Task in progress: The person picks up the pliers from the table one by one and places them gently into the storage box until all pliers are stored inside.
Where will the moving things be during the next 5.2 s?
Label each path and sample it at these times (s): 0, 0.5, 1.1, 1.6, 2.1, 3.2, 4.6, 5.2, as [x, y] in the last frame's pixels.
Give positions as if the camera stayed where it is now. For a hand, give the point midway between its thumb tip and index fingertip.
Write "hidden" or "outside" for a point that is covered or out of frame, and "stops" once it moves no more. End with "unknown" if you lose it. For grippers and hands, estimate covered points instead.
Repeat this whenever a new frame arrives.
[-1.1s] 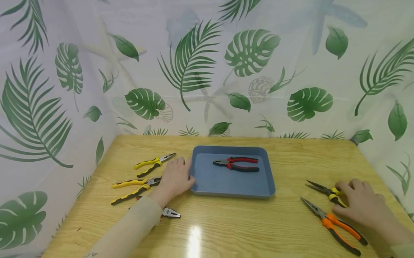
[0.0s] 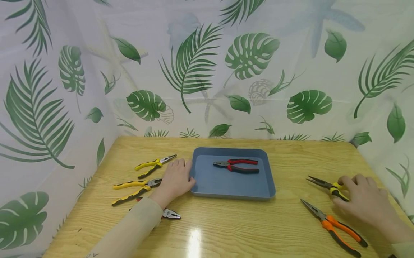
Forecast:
yellow and black needle-nose pliers: [332, 187] [331, 184] [326, 181] [321, 180] [311, 178] [292, 176] [272, 177] [263, 177]
right hand: [331, 185] [331, 183] [326, 180] [319, 179] [310, 177] [295, 174] [276, 175] [270, 175]

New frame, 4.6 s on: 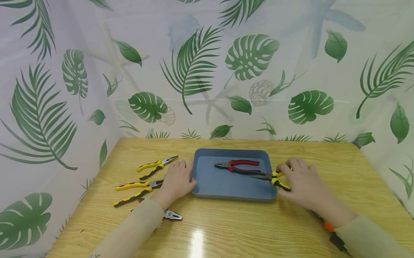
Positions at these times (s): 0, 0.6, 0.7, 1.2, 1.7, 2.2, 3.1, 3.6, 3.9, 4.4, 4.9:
yellow and black needle-nose pliers: [273, 178] [265, 178] [263, 178] [257, 175] [252, 172] [246, 173] [236, 175] [234, 177] [232, 179] [232, 184] [232, 184]
right hand: [278, 175] [272, 176] [271, 175] [267, 174] [261, 171] [254, 171] [246, 173] [243, 175] [243, 177] [240, 176] [241, 175]

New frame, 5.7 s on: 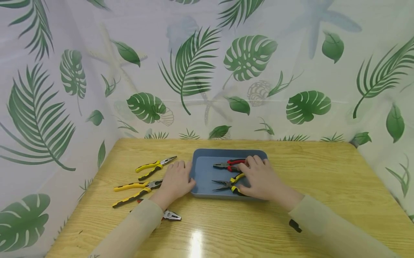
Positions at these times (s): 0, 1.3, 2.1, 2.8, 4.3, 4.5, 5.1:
right hand: [243, 174] [263, 171] [277, 172] [289, 174] [309, 186] [310, 189] [316, 196]

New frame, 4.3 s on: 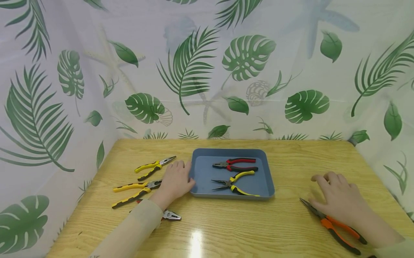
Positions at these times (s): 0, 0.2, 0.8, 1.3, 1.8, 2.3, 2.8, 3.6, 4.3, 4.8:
right hand: [307, 185] [309, 188] [315, 194] [316, 199] [318, 203] [320, 209] [320, 210] [319, 214] [321, 214] [322, 215]

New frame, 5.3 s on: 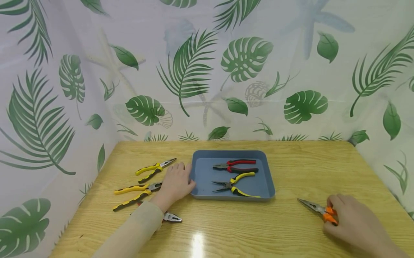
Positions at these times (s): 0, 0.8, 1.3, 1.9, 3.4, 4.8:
orange and black needle-nose pliers: [327, 213] [326, 206] [323, 201] [317, 196] [298, 185] [277, 176]
right hand: [323, 210] [323, 204] [319, 198] [313, 193] [298, 182] [279, 174]

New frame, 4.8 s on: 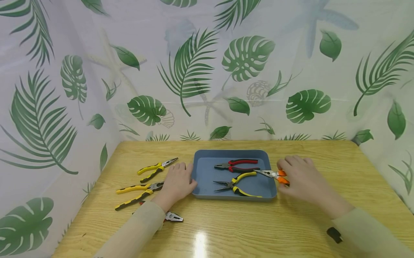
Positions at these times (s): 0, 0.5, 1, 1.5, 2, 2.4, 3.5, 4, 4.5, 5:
orange and black needle-nose pliers: [279, 176] [271, 174] [264, 174] [257, 175] [251, 176] [246, 177] [237, 183] stops
right hand: [281, 174] [274, 173] [268, 173] [262, 174] [256, 175] [252, 176] [244, 178] [242, 176] [242, 175] [246, 174]

